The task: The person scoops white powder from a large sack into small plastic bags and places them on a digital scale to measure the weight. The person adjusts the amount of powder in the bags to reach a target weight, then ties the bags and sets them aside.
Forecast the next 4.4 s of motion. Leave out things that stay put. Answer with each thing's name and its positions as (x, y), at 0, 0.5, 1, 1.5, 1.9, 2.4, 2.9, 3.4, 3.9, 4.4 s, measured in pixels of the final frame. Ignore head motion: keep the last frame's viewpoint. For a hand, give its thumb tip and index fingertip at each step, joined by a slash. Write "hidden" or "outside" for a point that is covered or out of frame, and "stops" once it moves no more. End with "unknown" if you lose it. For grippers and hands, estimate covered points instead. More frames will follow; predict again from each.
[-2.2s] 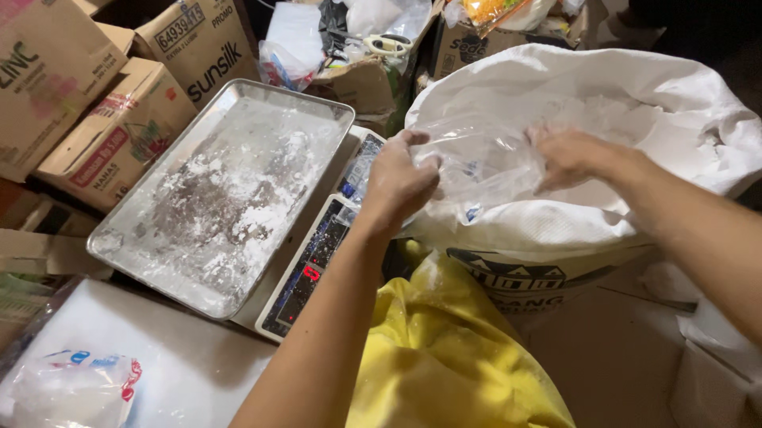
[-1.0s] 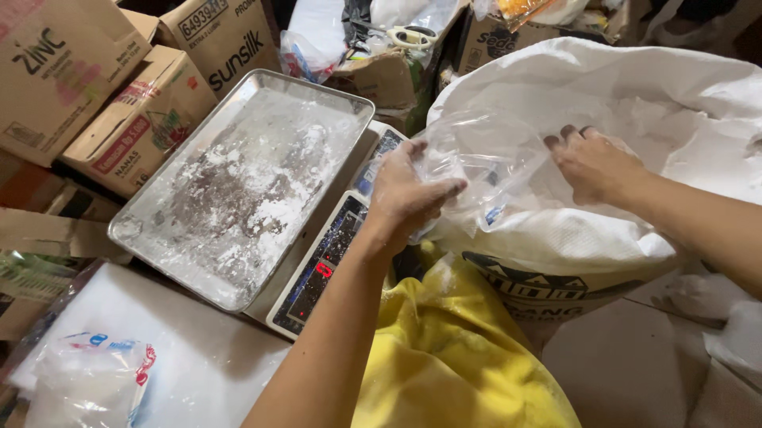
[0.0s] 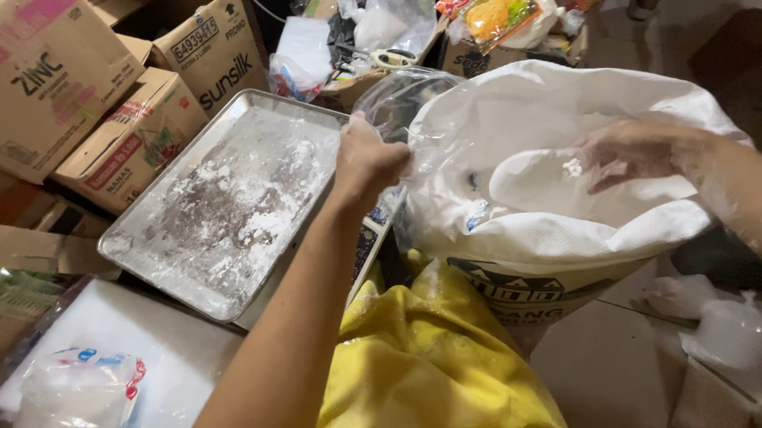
clear plastic bag for powder: (438, 166) (465, 184) (476, 179) (462, 187) (457, 185) (470, 182) (460, 183) (462, 181) (452, 188) (434, 189)
translucent white plastic scoop: (545, 181) (601, 69) (576, 26) (589, 25) (598, 25) (584, 102) (598, 134) (561, 199) (546, 200) (568, 146)
left hand: (400, 154)/(382, 128) (460, 117)/(454, 119) (536, 64)/(540, 42) (489, 85)/(496, 31) (471, 96)/(468, 39) (477, 105)/(477, 50) (470, 111)/(469, 57) (464, 111)/(462, 59) (452, 114)/(470, 83) (425, 105)/(449, 87)
right hand: (579, 163)/(568, 159) (652, 49)/(641, 65) (553, 67)/outside unknown

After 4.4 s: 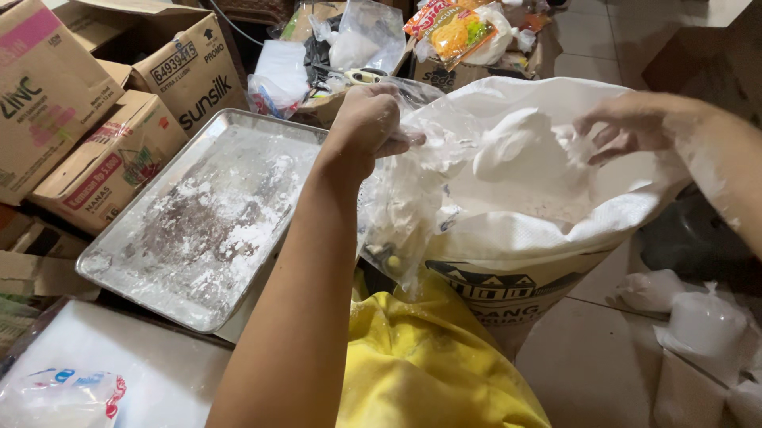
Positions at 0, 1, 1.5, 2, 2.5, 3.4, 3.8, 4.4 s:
clear plastic bag for powder: (402, 196) (440, 189) (437, 180) (436, 176) (440, 177) (444, 176) (441, 177) (427, 179)
translucent white plastic scoop: (530, 152) (490, 69) (500, 33) (594, 65) (553, 152) (522, 200) (521, 206) (508, 198)
left hand: (389, 118)/(410, 101) (461, 108)/(469, 77) (452, 104)/(462, 52) (444, 104)/(434, 55) (447, 105)/(442, 59) (450, 106)/(446, 59) (443, 106)/(439, 60) (424, 102)/(418, 58)
right hand: (577, 135)/(582, 136) (468, 106)/(505, 41) (493, 67)/outside (618, 38)/(651, 16) (550, 179)/(528, 134) (529, 225)/(533, 181) (533, 219)/(523, 199) (543, 182)/(537, 175)

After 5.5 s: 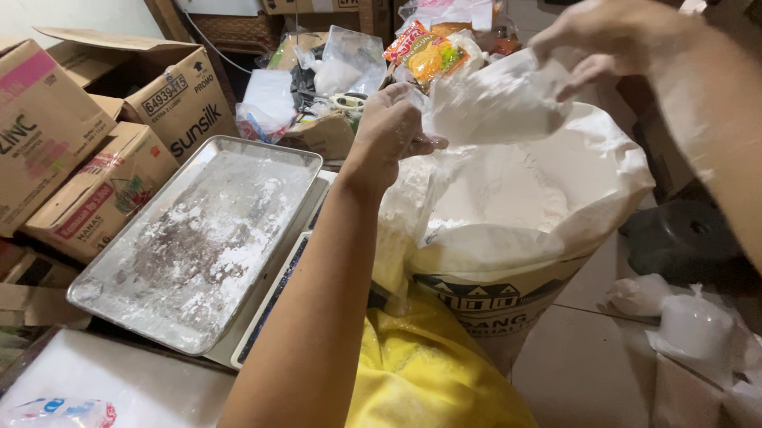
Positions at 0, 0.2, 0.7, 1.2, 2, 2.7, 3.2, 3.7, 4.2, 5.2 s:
clear plastic bag for powder: (407, 202) (407, 207) (400, 208) (398, 210) (399, 205) (336, 155) (225, 136) (183, 181) (191, 182) (162, 179)
translucent white plastic scoop: (498, 101) (466, 94) (435, 66) (455, 84) (517, 156) hidden hidden hidden hidden hidden
left hand: (412, 122)/(412, 87) (416, 122)/(416, 85) (402, 126)/(412, 83) (396, 134)/(385, 90) (386, 134)/(386, 92) (277, 43)/(284, 21) (126, 90)/(111, 27) (64, 174)/(41, 111) (54, 164)/(14, 122) (360, 225)/(348, 209)
right hand: (535, 67)/(548, 53) (452, 100)/(477, 51) (431, 108)/(459, 34) (478, 83)/(517, 36) (518, 185)/(503, 136) (414, 139)/(400, 173) (270, 141)/(230, 170) (225, 177)/(215, 201) (255, 184)/(262, 210) (373, 211)/(355, 211)

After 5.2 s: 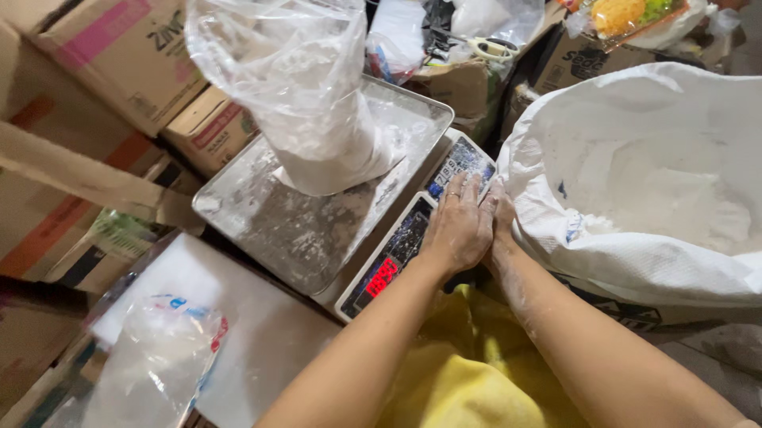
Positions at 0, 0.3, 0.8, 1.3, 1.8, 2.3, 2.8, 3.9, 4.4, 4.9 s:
translucent white plastic scoop: hidden hidden hidden hidden hidden hidden hidden (661, 181) (678, 138) (581, 188)
left hand: (489, 199)/(472, 176) (501, 190)/(467, 156) (506, 156)/(488, 135) (512, 180)/(508, 195) (383, 136)/(404, 118) (386, 158)/(387, 148) (441, 131)/(466, 147) (550, 214)/(510, 166) (546, 204)/(519, 169) (549, 189)/(524, 152)
right hand: (490, 183)/(468, 179) (519, 184)/(502, 174) (527, 185)/(505, 168) (521, 184)/(500, 171) (517, 54)/(469, 43) (305, 52)/(307, 49) (535, 58)/(525, 50) (687, 199)/(658, 155) (615, 161)/(733, 107) (576, 193)/(578, 175)

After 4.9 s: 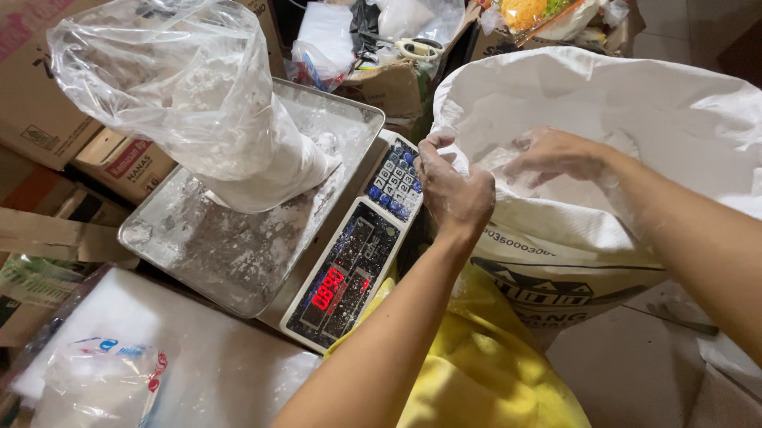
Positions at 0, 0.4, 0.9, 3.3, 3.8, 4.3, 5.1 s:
clear plastic bag for powder: (217, 119) (217, 119) (217, 119) (193, 110) (188, 113) (190, 118) (211, 112)
translucent white plastic scoop: (510, 169) (522, 172) (547, 142) hidden hidden outside (357, 14)
left hand: (471, 172)/(446, 138) (472, 166)/(446, 140) (476, 166)/(442, 143) (268, 122)/(136, 106) (269, 126)/(135, 112) (278, 136)/(148, 126) (394, 165)/(329, 147)
right hand: (504, 174)/(507, 157) (549, 161)/(547, 164) (598, 144)/(587, 147) unknown

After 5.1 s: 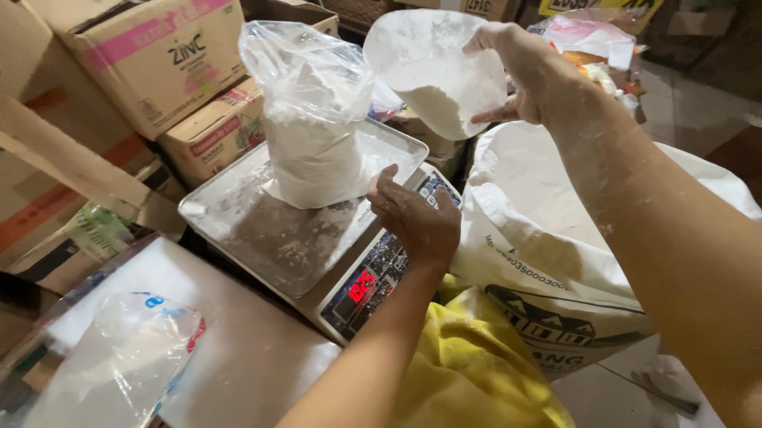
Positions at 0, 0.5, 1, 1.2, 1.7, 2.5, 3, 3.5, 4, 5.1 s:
clear plastic bag for powder: (312, 121) (312, 121) (298, 120) (302, 119) (309, 125) (309, 125) (309, 125) (309, 125) (309, 125) (276, 122)
translucent white plastic scoop: (435, 71) (420, 44) (345, 76) (349, 75) (383, 81) (394, 68) (468, 90) (628, 166) hidden hidden
left hand: (439, 191)/(388, 167) (383, 152)/(307, 148) (335, 123)/(265, 96) (333, 124)/(266, 96) (402, 170)/(333, 153) (439, 183)/(385, 157) (471, 173)/(427, 144) (536, 182)/(511, 150) (558, 207)/(558, 180) (331, 77)/(331, 57)
right hand: (466, 42)/(474, 48) (449, 5)/outside (350, 49)/(371, 29) (359, 40)/(371, 42) (406, 48)/(418, 55) (421, 29)/(438, 40) (506, 61)/(521, 71) (667, 143)/(666, 151) (624, 217)/(621, 197) (357, 80)/(360, 82)

